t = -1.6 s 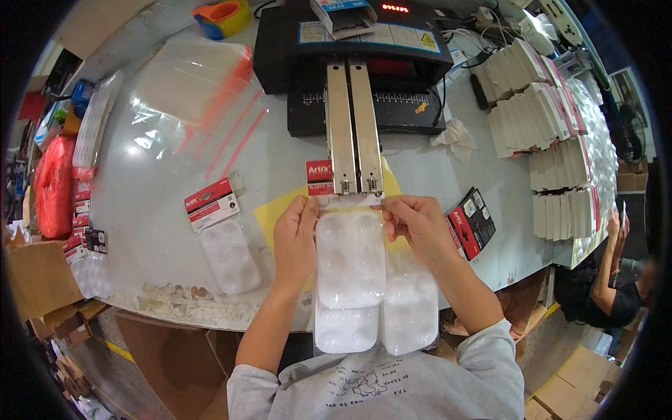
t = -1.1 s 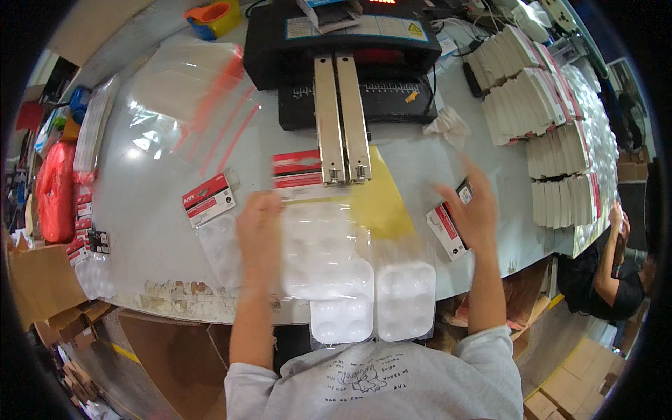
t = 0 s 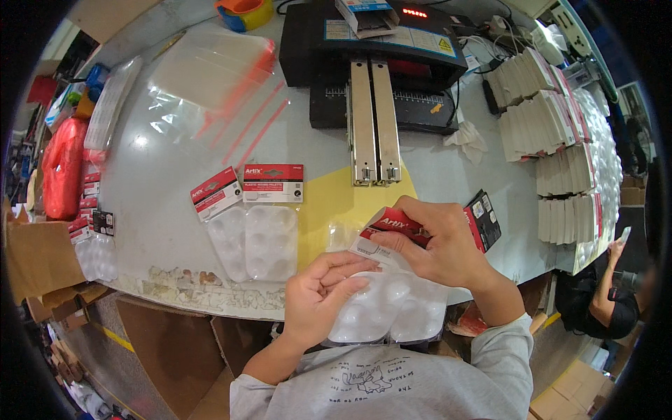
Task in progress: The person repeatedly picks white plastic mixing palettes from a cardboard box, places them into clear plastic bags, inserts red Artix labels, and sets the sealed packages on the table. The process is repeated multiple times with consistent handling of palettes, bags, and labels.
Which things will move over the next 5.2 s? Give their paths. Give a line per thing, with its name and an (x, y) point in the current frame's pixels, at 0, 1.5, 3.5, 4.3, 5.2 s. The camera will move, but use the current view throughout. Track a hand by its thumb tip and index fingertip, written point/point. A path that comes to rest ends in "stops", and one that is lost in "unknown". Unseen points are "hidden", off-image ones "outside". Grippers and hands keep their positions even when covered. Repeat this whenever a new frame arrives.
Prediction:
white palette in clear bag: (359, 304) (356, 290) (213, 219) stops
red Artix header card: (391, 235) (353, 228) (193, 174) stops
white palette in clear bag: hidden hidden (355, 299) (363, 300) (369, 300)
red Artix header card: hidden hidden (483, 213) (524, 222) (396, 253)
left hand: (354, 266)/(355, 257) (318, 243)/(322, 237) (333, 250)/(340, 239) (358, 265)/(371, 255) (364, 266)/(364, 264)
right hand: (377, 242)/(391, 222) (407, 258)/(401, 263) (454, 238)/(491, 191) (492, 225)/(508, 208) (387, 254)/(421, 246)

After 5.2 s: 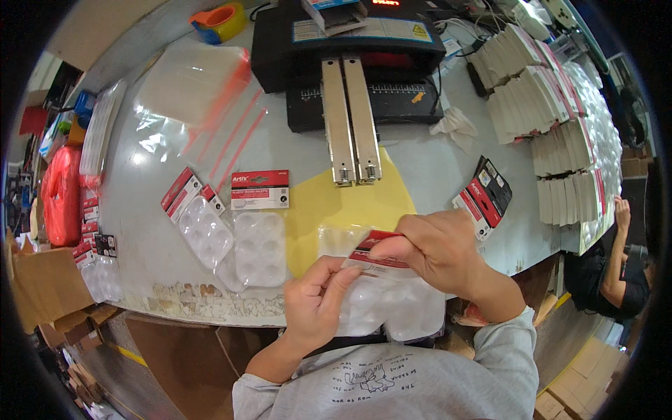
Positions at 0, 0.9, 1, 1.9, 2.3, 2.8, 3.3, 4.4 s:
white palette in clear bag: (362, 301) (352, 261) (353, 244) (264, 231) stops
red Artix header card: (383, 253) (344, 188) (339, 173) (239, 178) stops
white palette in clear bag: hidden (349, 314) (349, 314) (349, 314) (348, 294) (363, 294) (361, 302) (354, 286)
red Artix header card: hidden hidden hidden hidden (474, 198) (482, 218) (389, 250) (348, 212)
left hand: (353, 269)/(353, 265) (313, 207)/(316, 222) (313, 200)/(317, 216) (328, 257)/(308, 254) (315, 261)/(317, 263) (362, 267)/(370, 254) (354, 264)/(354, 267) (316, 238)/(327, 242)
right hand: (373, 255)/(408, 244) (383, 204)/(379, 216) (382, 194)/(377, 206) (469, 124)/(470, 113) (466, 209)/(502, 181) (454, 225)/(474, 199) (378, 254)/(388, 232) (394, 229)/(394, 238)

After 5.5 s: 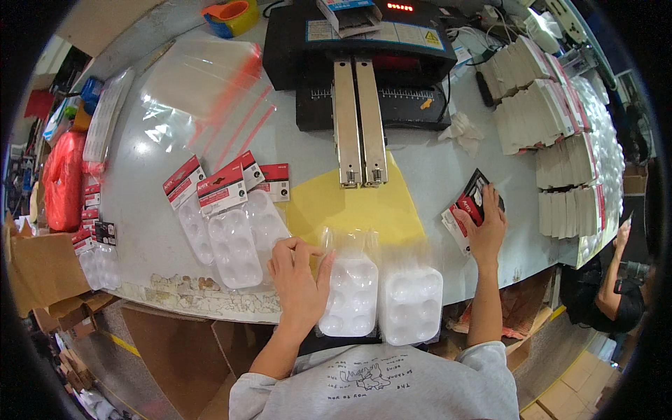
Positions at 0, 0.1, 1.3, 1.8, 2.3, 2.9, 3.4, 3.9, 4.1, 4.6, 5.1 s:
white palette in clear bag: (349, 295) (345, 293) (347, 294) (351, 285) (347, 249) (266, 245) stops
red Artix header card: (465, 215) (467, 213) (356, 229) (351, 210) (343, 176) (246, 191) stops
white palette in clear bag: hidden hidden hidden hidden (344, 310) (339, 289) (372, 306) (363, 298) (359, 296) (356, 298) (356, 282)
red Artix header card: hidden hidden hidden hidden hidden (469, 208) (409, 245) (370, 236) (363, 232) (361, 233) (352, 212)
left hand: (321, 262)/(310, 256) (319, 257)/(311, 258) (313, 247)/(320, 255) (316, 223)/(322, 236) (305, 197)/(309, 204) (392, 274)/(377, 269) (369, 276)/(368, 271) (332, 257)/(335, 264) (326, 251)/(331, 253) (319, 252)/(328, 255) (321, 233)/(325, 235)
right hand: (456, 213)/(488, 189) (462, 207)/(488, 186) (399, 254)/(396, 262) (393, 223)/(389, 233) (403, 189)/(404, 189) (461, 211)/(484, 191) (396, 261)/(414, 241) (400, 253)/(406, 250) (402, 250)/(401, 262) (406, 254)/(402, 263) (395, 227)/(391, 238)

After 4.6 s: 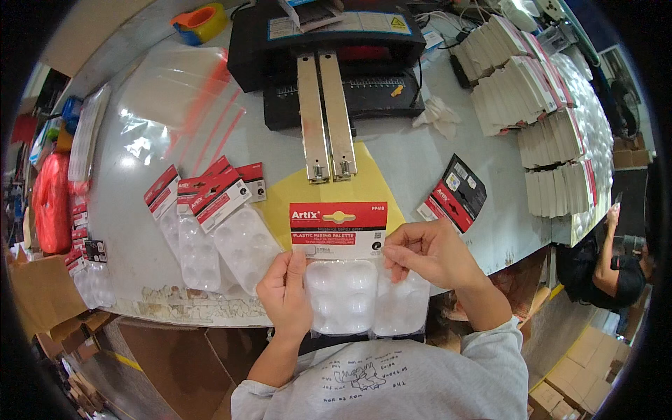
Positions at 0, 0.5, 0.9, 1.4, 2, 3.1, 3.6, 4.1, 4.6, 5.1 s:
white palette in clear bag: (340, 295) (339, 279) (338, 273) (337, 254) (332, 247) hidden hidden hidden hidden hidden
red Artix header card: (338, 229) (328, 208) (326, 206) (321, 185) (321, 175) hidden hidden hidden hidden hidden
clear plastic bags with red strips: (185, 136) (185, 136) (185, 136) (185, 136) (185, 136) (185, 136) (155, 165) (179, 121) (166, 123) (166, 123)
left hand: (297, 251)/(307, 253) (298, 232)/(303, 234) (295, 224)/(303, 233) (290, 204)/(297, 215) (282, 191)/(290, 207) (125, 260)/(105, 241) (162, 179)/(151, 174) (199, 95)/(171, 110) (173, 140)/(162, 144) (307, 249)/(292, 251)
right hand: (386, 247)/(384, 255) (373, 219)/(371, 231) (370, 210)/(369, 223) (365, 193)/(364, 204) (382, 179)/(377, 183) (438, 219)/(469, 173) (436, 218)/(469, 171) (433, 219)/(470, 173) (430, 221)/(467, 174) (443, 205)/(462, 182)

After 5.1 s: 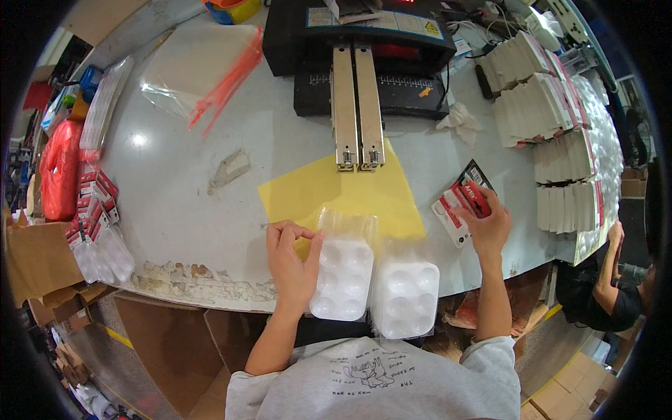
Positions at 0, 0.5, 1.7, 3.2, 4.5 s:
white palette in clear bag: (341, 278) (343, 275) (349, 287) (341, 232) (210, 216)
red Artix header card: (465, 204) (409, 230) (376, 236) (333, 164) (217, 172)
white palette in clear bag: hidden hidden hidden (336, 298) (376, 295)
left hand: (322, 237)/(306, 238) (326, 259)/(329, 260) (341, 258)/(339, 257) (286, 182)/(295, 192) (366, 262)/(371, 255)
right hand: (457, 209)/(478, 188) (402, 239)/(406, 201) (367, 243)/(375, 218) (419, 174)/(419, 183) (431, 250)/(435, 218)

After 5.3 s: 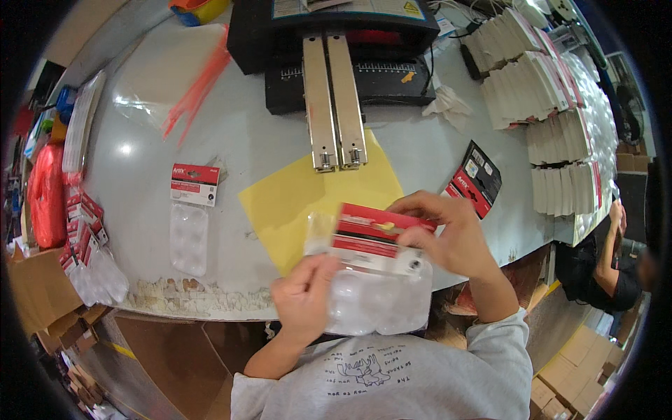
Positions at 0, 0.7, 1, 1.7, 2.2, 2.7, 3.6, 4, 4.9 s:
white palette in clear bag: (362, 299) (335, 261) (338, 233) (215, 243) stops
red Artix header card: (382, 239) (328, 184) (320, 155) (201, 185) stops
white palette in clear bag: hidden hidden (330, 297) (328, 281) (359, 299) (353, 296) (341, 273) (338, 231) (220, 238)
red Artix header card: hidden hidden (465, 200) (461, 192) (380, 243) (376, 242) (332, 198) (323, 158) (187, 191)
left hand: (330, 260)/(329, 256) (292, 206)/(301, 219) (291, 179)/(300, 198) (380, 271)/(365, 267) (355, 268)/(356, 267) (335, 260)/(334, 254) (300, 221)/(306, 232) (291, 179)/(299, 195) (315, 246)/(298, 237)
right hand: (392, 238)/(394, 222) (375, 204)/(370, 215) (372, 175)/(365, 184) (444, 204)/(472, 173) (373, 239)/(377, 215) (372, 235)/(387, 212) (379, 210)/(380, 223) (372, 171)/(368, 179) (441, 215)/(481, 162)

